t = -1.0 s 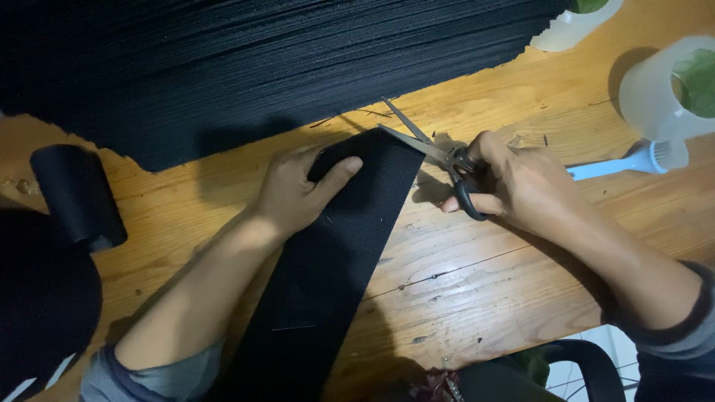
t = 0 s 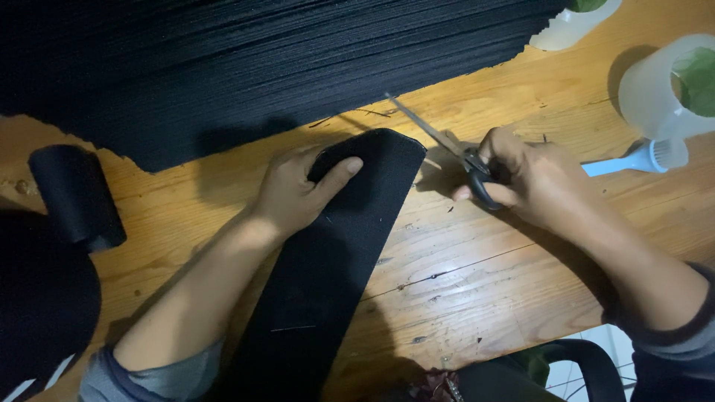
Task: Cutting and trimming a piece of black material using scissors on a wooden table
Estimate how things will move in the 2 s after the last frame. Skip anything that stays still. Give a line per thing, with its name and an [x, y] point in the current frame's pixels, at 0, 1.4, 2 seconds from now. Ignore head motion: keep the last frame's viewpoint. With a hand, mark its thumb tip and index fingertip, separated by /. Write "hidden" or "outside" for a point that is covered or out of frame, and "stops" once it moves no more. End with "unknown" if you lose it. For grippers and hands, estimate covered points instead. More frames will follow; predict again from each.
black-handled scissors: [460, 156] [484, 163] [474, 173]
left hand: [354, 164]/[359, 147] [365, 173]/[364, 164] [365, 170]/[370, 150]
right hand: [460, 199]/[491, 171] [508, 199]/[498, 155] [498, 213]/[506, 174]

